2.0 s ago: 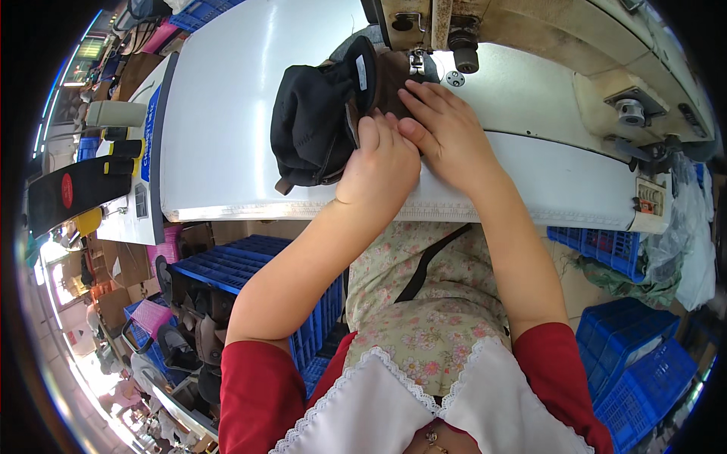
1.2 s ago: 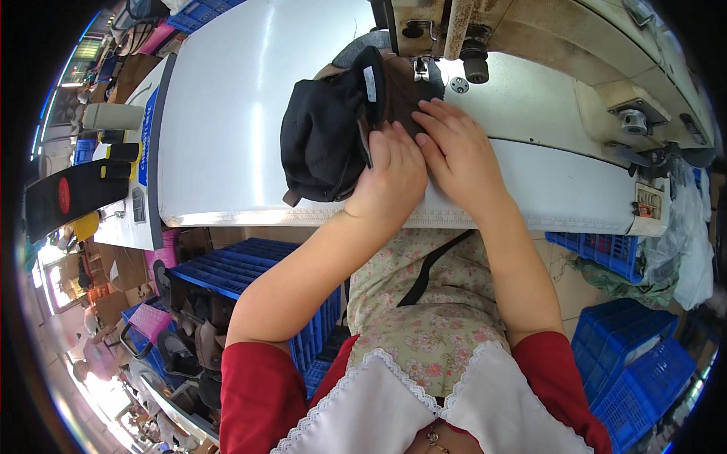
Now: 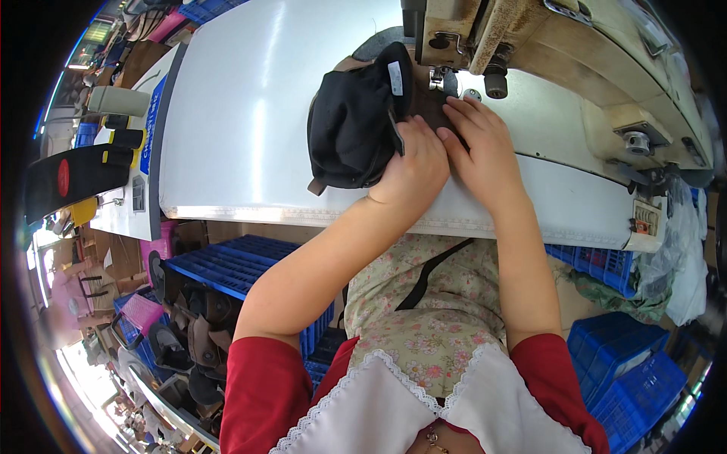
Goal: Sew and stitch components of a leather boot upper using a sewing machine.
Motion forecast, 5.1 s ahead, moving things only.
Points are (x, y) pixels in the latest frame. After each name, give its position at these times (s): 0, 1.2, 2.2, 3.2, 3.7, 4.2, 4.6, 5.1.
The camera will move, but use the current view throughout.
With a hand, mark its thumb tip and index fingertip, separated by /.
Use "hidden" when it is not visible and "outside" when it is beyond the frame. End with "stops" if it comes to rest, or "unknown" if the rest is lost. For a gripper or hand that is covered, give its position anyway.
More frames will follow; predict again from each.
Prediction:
brown leather boot upper with black lining: (381, 113) (374, 108) (372, 104) (375, 98) (377, 90) (370, 78) (366, 70) (364, 58)
left hand: (424, 151)/(418, 123) (410, 144)/(419, 115) (412, 150)/(431, 121) (424, 141)/(436, 115) (423, 135)/(430, 110) (419, 126)/(421, 110) (415, 119)/(418, 103) (408, 111)/(412, 98)
right hand: (443, 132)/(449, 109) (461, 125)/(452, 106) (469, 138)/(447, 106) (474, 129)/(454, 101) (474, 118)/(454, 96) (471, 113)/(454, 91) stops

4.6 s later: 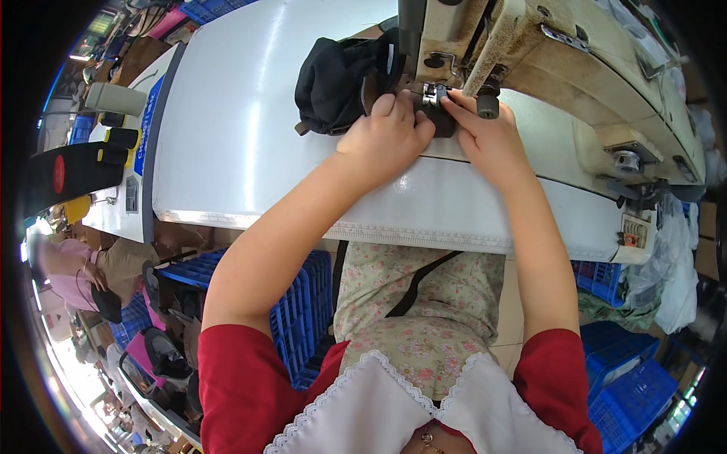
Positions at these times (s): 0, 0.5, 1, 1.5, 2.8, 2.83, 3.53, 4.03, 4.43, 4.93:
brown leather boot upper with black lining: (363, 82) (362, 70) (359, 63) (358, 60) (359, 44) (358, 44) (366, 64) (369, 68) (376, 68) (376, 66)
left hand: (410, 132)/(413, 117) (403, 124)/(408, 111) (394, 120)/(411, 107) (386, 115)/(411, 100) (385, 97)/(409, 92) (385, 98)/(409, 92) (411, 115)/(373, 114) (411, 113)/(372, 105) (414, 110)/(375, 100) (413, 109)/(378, 99)
right hand: (462, 128)/(446, 104) (460, 129)/(445, 102) (462, 127)/(443, 104) (461, 125)/(441, 104) (457, 127)/(440, 104) (457, 127)/(440, 104) (466, 108)/(438, 93) (460, 109)/(436, 96) unknown

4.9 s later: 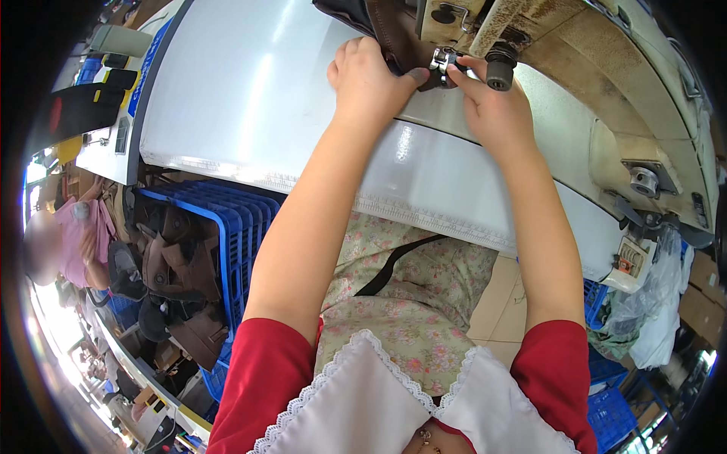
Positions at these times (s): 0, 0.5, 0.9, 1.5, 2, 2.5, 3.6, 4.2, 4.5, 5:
brown leather boot upper with black lining: (389, 25) (392, 24) (396, 21) (393, 19) (394, 16) (395, 16) (379, 10) outside outside (349, 3)
orange-handled thread snips: (624, 264) (624, 264) (624, 264) (624, 264) (624, 264) (624, 264) (624, 264) (624, 264) (624, 264) (608, 249)
left hand: (421, 77)/(384, 61) (422, 74)/(384, 61) (421, 74)/(391, 63) (421, 67)/(391, 61) (421, 73)/(389, 66) (420, 68)/(390, 63) (415, 72)/(390, 67) (416, 69)/(390, 65) (409, 69)/(381, 66) (352, 52)/(381, 26)
right hand: (474, 91)/(452, 70) (463, 87)/(451, 75) (467, 87)/(449, 72) (467, 87)/(450, 68) (463, 88)/(449, 71) (461, 85)/(447, 70) (468, 89)/(447, 66) (471, 89)/(451, 65) (534, 182)/(527, 158) (619, 266)/(624, 255)

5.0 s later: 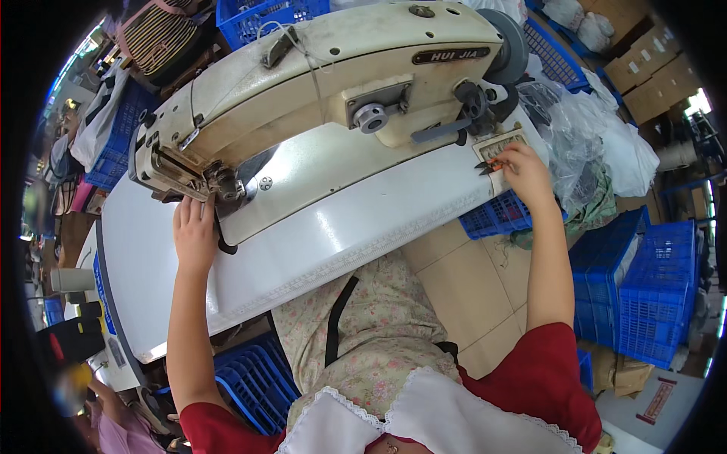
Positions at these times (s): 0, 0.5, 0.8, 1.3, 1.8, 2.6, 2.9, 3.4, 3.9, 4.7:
brown leather boot upper with black lining: (182, 193) (172, 192) (178, 212) (191, 188) (200, 172) (211, 147) (206, 144) (203, 156) (218, 158) (198, 174)
orange-handled thread snips: (491, 166) (518, 161) (467, 186) (347, 229) (304, 211) (289, 203) (287, 205) (289, 211) (298, 225) (216, 199)
left hand: (205, 219)/(207, 192) (225, 202)/(228, 187) (224, 216)/(216, 192) (231, 200)/(222, 178) (243, 194)/(234, 178) (263, 177)/(257, 176) (256, 180)/(251, 176) (252, 186)/(245, 176) (259, 190)/(249, 176) (240, 197)/(230, 178)
right hand: (507, 166)/(502, 156) (511, 164)/(512, 159) (470, 170)/(465, 170) (324, 243)/(320, 238) (272, 210)/(265, 193) (265, 195)/(254, 186) (263, 198)/(253, 194) (264, 204)/(253, 196) (265, 220)/(260, 200) (193, 206)/(206, 148)

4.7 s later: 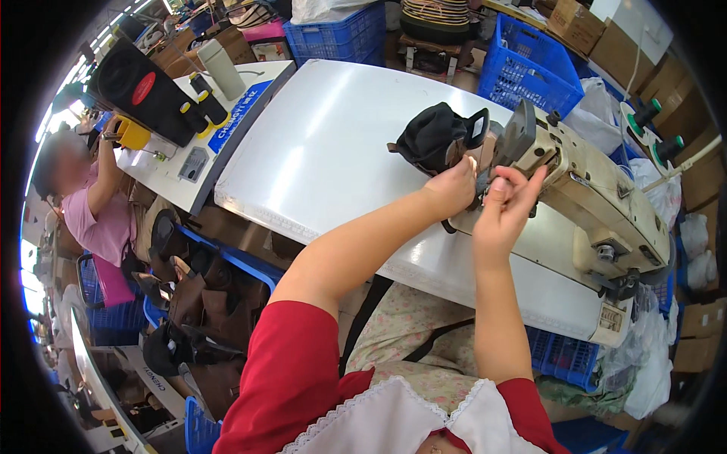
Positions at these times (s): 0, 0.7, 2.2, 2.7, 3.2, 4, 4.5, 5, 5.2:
brown leather boot upper with black lining: (449, 142) (389, 143) (374, 140) (336, 177) (317, 210) (253, 242) (248, 258) (244, 274) (242, 280)
orange-handled thread snips: (495, 191) (471, 215) (450, 206) (477, 220) (480, 221) (393, 310) (377, 298) (347, 300) (342, 305)
left hand: (462, 191)/(468, 172) (404, 181)/(415, 161) (386, 180)/(400, 155) (288, 195)/(295, 174) (278, 238)/(283, 205) (198, 304)/(189, 249) (196, 322)/(188, 268) (197, 329)/(190, 275) (199, 336)/(192, 281)
right hand: (496, 182)/(539, 165) (462, 227)/(473, 203) (450, 218)/(451, 194) (464, 222)/(477, 199) (469, 223)/(480, 201) (394, 308)/(375, 277) (375, 295)/(358, 276) (349, 304)/(336, 286) (343, 309)/(330, 293)

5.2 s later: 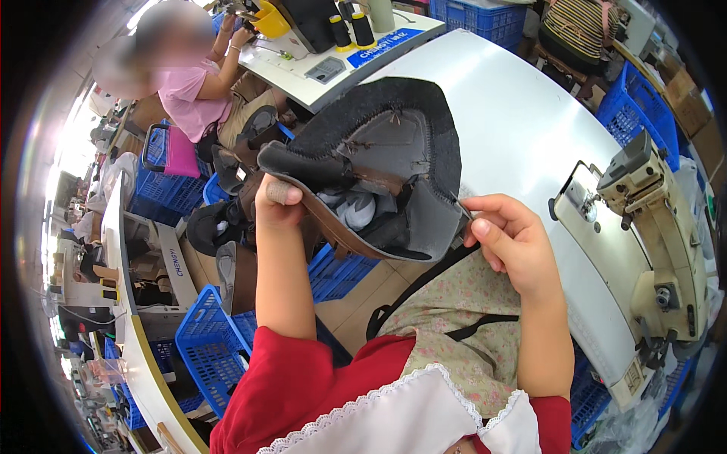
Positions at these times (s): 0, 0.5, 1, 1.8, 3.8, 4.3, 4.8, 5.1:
brown leather boot upper with black lining: (366, 168) (352, 169) (358, 169) (370, 172) (406, 194) (416, 205) (415, 203) (374, 164)
orange-handled thread snips: (473, 220) (494, 230) (477, 223) (515, 195) (500, 135) (482, 142) (488, 142) (522, 143)
left hand: (287, 203)/(307, 149) (279, 205)/(291, 147) (281, 210)/(294, 155) (303, 199)/(314, 151) (344, 212)/(359, 171) (360, 216)/(380, 175) (366, 208)/(383, 181) (317, 190)/(330, 152)
right hand: (476, 223)/(463, 206) (480, 240)/(480, 213) (473, 232)/(470, 206) (513, 205)/(512, 187) (472, 144)/(475, 126) (455, 150)/(468, 152) (460, 145)/(465, 136) (495, 149)/(496, 133)

